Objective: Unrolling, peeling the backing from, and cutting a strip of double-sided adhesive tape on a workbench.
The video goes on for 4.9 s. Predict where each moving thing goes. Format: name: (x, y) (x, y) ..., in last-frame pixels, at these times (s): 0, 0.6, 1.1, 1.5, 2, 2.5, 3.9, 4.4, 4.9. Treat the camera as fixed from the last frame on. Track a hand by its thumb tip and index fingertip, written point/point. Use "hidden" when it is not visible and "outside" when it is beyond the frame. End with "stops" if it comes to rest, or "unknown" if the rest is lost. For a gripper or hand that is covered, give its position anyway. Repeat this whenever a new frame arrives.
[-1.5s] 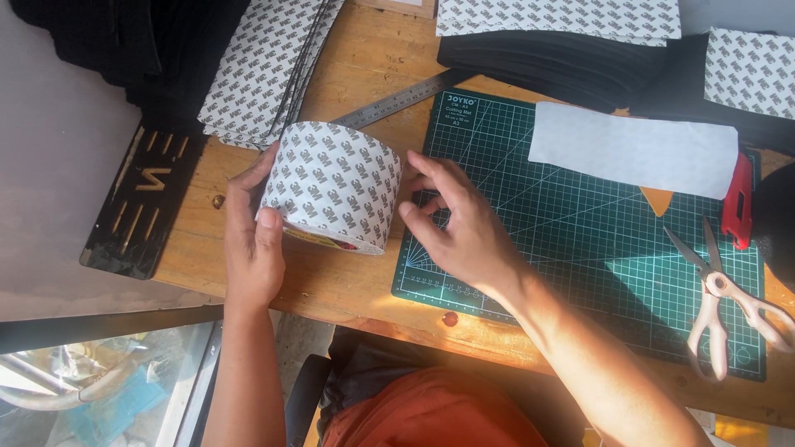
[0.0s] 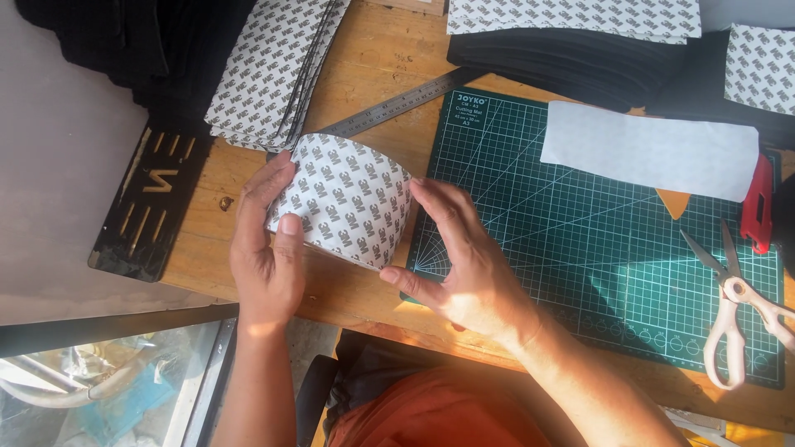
wide roll of 3M double-sided tape: (343, 201) (354, 201) (358, 200) (355, 200) (353, 198) (357, 198) (360, 200) (359, 199) (347, 197)
left hand: (287, 217)/(293, 173) (278, 209)/(292, 172) (297, 211)/(307, 152) (291, 217)/(301, 151) (289, 216)/(300, 153) (292, 213)/(301, 151) (301, 210)/(307, 150) (295, 209)/(304, 149) (315, 228)/(319, 178)
right hand: (390, 279)/(415, 183) (410, 241)/(420, 171) (404, 231)/(420, 168) (409, 224)/(419, 165) (411, 231)/(424, 176) (420, 245)/(435, 184) (427, 252)/(426, 246) (440, 250)/(435, 253) (446, 246)/(443, 258)

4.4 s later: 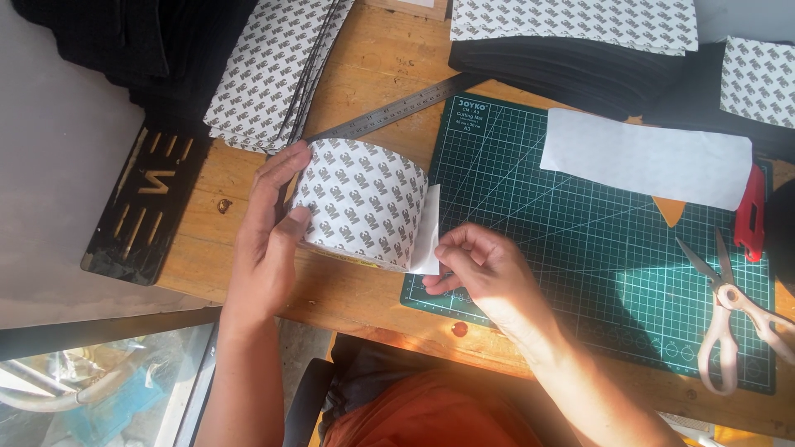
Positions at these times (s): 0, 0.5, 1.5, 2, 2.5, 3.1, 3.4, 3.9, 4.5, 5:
wide roll of 3M double-sided tape: (360, 204) (349, 202) (333, 203) (344, 205) (349, 206) (360, 209) (355, 209) (352, 209) (352, 207) (363, 212)
left hand: (298, 213)/(307, 153) (320, 234)/(323, 183) (309, 230)/(277, 181) (264, 209)/(295, 185) (324, 228)/(287, 173) (322, 230)/(300, 174) (311, 229)/(287, 176) (301, 228)/(289, 181) (280, 223)/(294, 185) (295, 227)/(300, 189)
right hand: (440, 255)/(434, 258) (446, 251)/(443, 263) (525, 280)/(516, 292) (596, 295)/(586, 297) (615, 309)/(611, 325) (644, 312)/(635, 328) (659, 316)/(650, 327) (670, 324)/(664, 327) (692, 332)/(683, 329) (688, 335)/(679, 340)

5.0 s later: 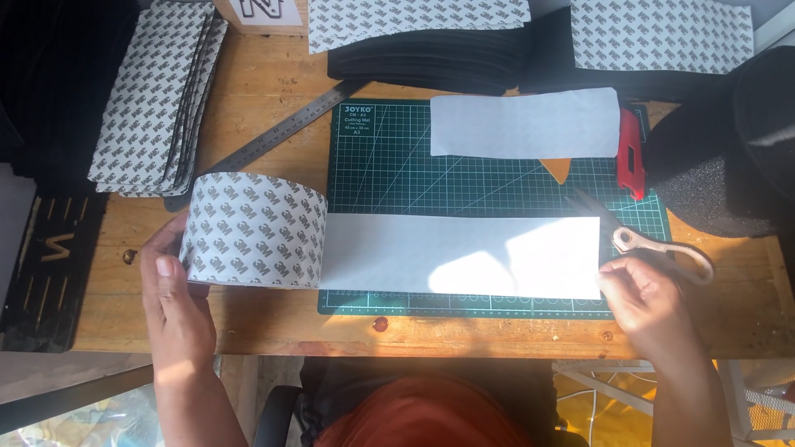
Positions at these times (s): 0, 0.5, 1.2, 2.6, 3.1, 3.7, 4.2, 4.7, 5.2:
scissors with cream handles: (634, 243) (634, 243) (634, 243) (634, 243) (634, 243) (684, 258) (680, 243) stops
left hand: (163, 260)/(185, 221) (156, 263)/(184, 221) (154, 265)/(182, 223) (160, 263)/(189, 223) (162, 262)/(190, 222) (164, 263)/(190, 222) (166, 262)/(194, 219) (162, 265)/(192, 222) (172, 266)/(201, 230)
right hand: (604, 279)/(599, 286) (605, 279)/(599, 294) (604, 273)/(610, 283) (618, 273)/(622, 278) (639, 267)/(644, 270) (688, 279)/(707, 258) (643, 268)/(642, 266) (629, 253)/(622, 247) (631, 252)/(625, 246)

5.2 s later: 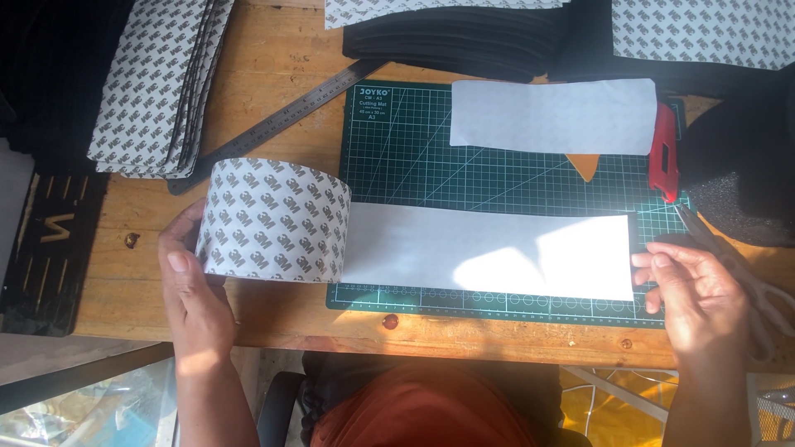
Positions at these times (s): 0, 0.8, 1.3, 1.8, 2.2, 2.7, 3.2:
wide roll of 3M double-sided tape: (275, 220) (280, 221) (286, 221) (290, 220) stops
left hand: (176, 258)/(207, 217) (167, 267)/(210, 208) (195, 267)/(210, 211) (207, 265)/(214, 206) (217, 263)/(221, 208) (216, 260)/(217, 209) (197, 268)/(216, 212)
right hand: (658, 256)/(650, 250) (667, 258)/(659, 251) (672, 257)/(661, 248) (684, 241)/(678, 233) (661, 138)/(685, 123) (649, 96)/(652, 113) (667, 95)/(657, 88)

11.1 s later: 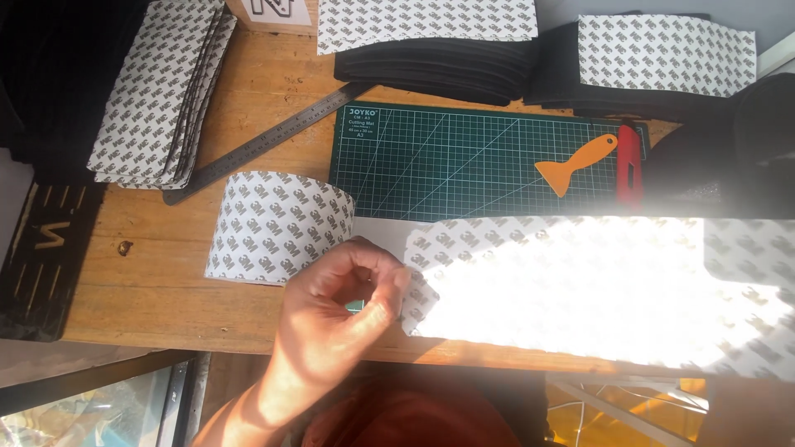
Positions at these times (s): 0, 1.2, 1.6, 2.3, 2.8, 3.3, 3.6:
loose 3M tape backing sheet: (596, 292) (366, 223) (392, 229) (397, 245) (505, 258) (513, 261) (511, 264)
left hand: (403, 281)/(396, 293) (263, 284)/(262, 303) (243, 275)/(239, 288) (283, 242)/(272, 251) (388, 274)/(375, 281) (408, 277)/(400, 277) (402, 276)/(394, 277)
right hand: outside/(786, 317) (524, 224)/(514, 199) (452, 194)/(442, 183) (533, 213)/(518, 215) (625, 250)/(621, 251) (620, 267)/(618, 265) (618, 267)/(615, 271)

